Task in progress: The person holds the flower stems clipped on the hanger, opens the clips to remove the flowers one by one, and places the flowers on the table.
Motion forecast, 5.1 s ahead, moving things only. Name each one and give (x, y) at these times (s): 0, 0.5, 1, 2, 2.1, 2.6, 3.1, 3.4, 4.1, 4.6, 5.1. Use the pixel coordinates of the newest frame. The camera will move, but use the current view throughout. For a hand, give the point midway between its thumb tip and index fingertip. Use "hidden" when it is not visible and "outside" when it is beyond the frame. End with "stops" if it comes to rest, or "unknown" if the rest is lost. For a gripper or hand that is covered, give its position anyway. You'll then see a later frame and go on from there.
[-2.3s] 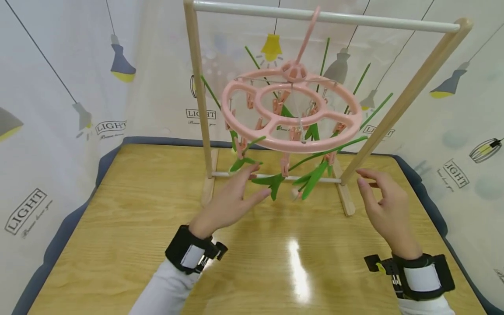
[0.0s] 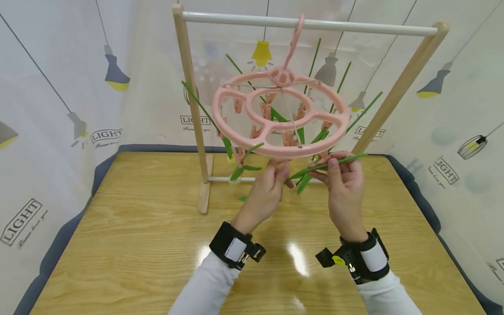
white artificial tulip: (303, 172) (302, 169) (300, 170) (339, 173) (342, 174) (372, 172) (383, 168) (386, 174) (382, 189) (377, 202) (374, 216)
left hand: (288, 162) (283, 163) (281, 166) (260, 160) (258, 160) (250, 159) (247, 158) stops
right hand: (326, 157) (316, 156) (314, 158) (358, 152) (364, 150) (394, 141) (386, 148) (388, 150) (378, 154) (366, 166) (360, 177)

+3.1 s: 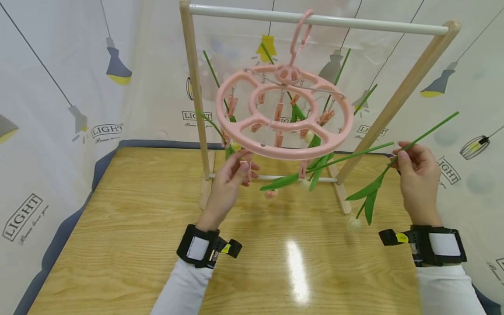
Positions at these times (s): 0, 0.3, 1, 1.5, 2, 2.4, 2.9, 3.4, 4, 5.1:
white artificial tulip: (388, 168) (389, 173) (385, 188) (379, 201) (376, 215) (370, 221) (361, 219) (358, 216) (357, 218) (365, 219)
right hand: (391, 147) (392, 149) (381, 153) (368, 165) (362, 175) (355, 187) (352, 190) (349, 190) (349, 191) (370, 170)

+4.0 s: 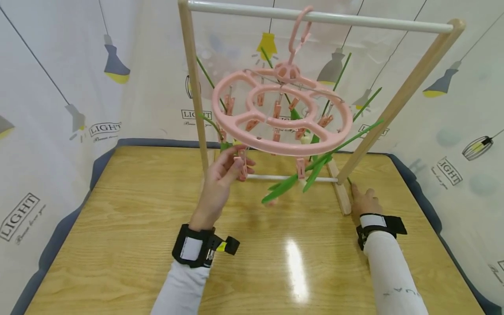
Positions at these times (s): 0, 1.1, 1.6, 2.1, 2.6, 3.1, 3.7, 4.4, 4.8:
pale pink artificial tulip: (315, 163) (315, 163) (315, 163) (315, 163) (315, 163) (314, 168) (306, 165) (304, 166) (303, 170)
left hand: (246, 153) (243, 152) (239, 152) (239, 152) (240, 152) (241, 150) (256, 155) (275, 169) (277, 164)
right hand: (349, 191) (372, 170) (382, 155) (354, 151) (324, 161) (307, 158) (293, 162) (282, 167) (285, 170)

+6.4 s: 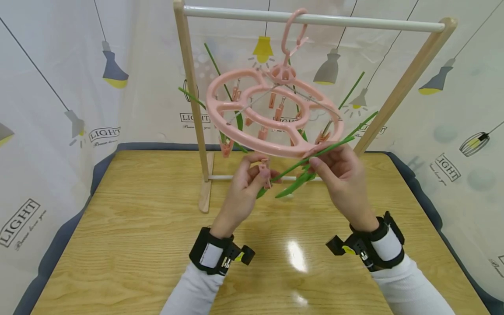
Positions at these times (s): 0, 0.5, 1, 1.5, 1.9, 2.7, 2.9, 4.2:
pale pink artificial tulip: (297, 165) (294, 168) (294, 168) (292, 170) (289, 172) (307, 177) (319, 179) (381, 167)
left hand: (268, 164) (269, 164) (271, 166) (271, 166) (268, 165) (256, 159) (252, 157) (247, 156)
right hand: (310, 154) (306, 156) (302, 158) (300, 158) (299, 160) (316, 152) (329, 149) (398, 125)

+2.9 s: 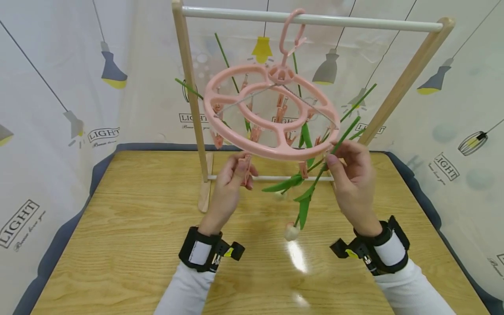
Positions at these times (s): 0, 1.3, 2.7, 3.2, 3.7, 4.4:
pale pink artificial tulip: (317, 179) (374, 165) (397, 164) (398, 175) (389, 193) (377, 206)
right hand: (327, 149) (396, 125) (422, 123) (404, 131) (384, 152) (363, 176)

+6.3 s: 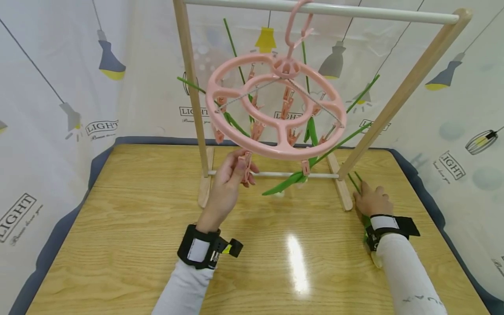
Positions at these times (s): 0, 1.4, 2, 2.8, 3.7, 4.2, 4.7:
pale pink artificial tulip: (372, 212) (380, 232) stops
cream artificial tulip: (316, 162) (316, 162) (316, 162) (313, 166) (321, 171) (311, 165) (312, 163)
left hand: (249, 155) (240, 148) (229, 144) (240, 149) (274, 167) (288, 174) (283, 176)
right hand: (354, 185) (367, 187) (330, 177) (315, 156) (300, 170) (285, 179) (286, 171)

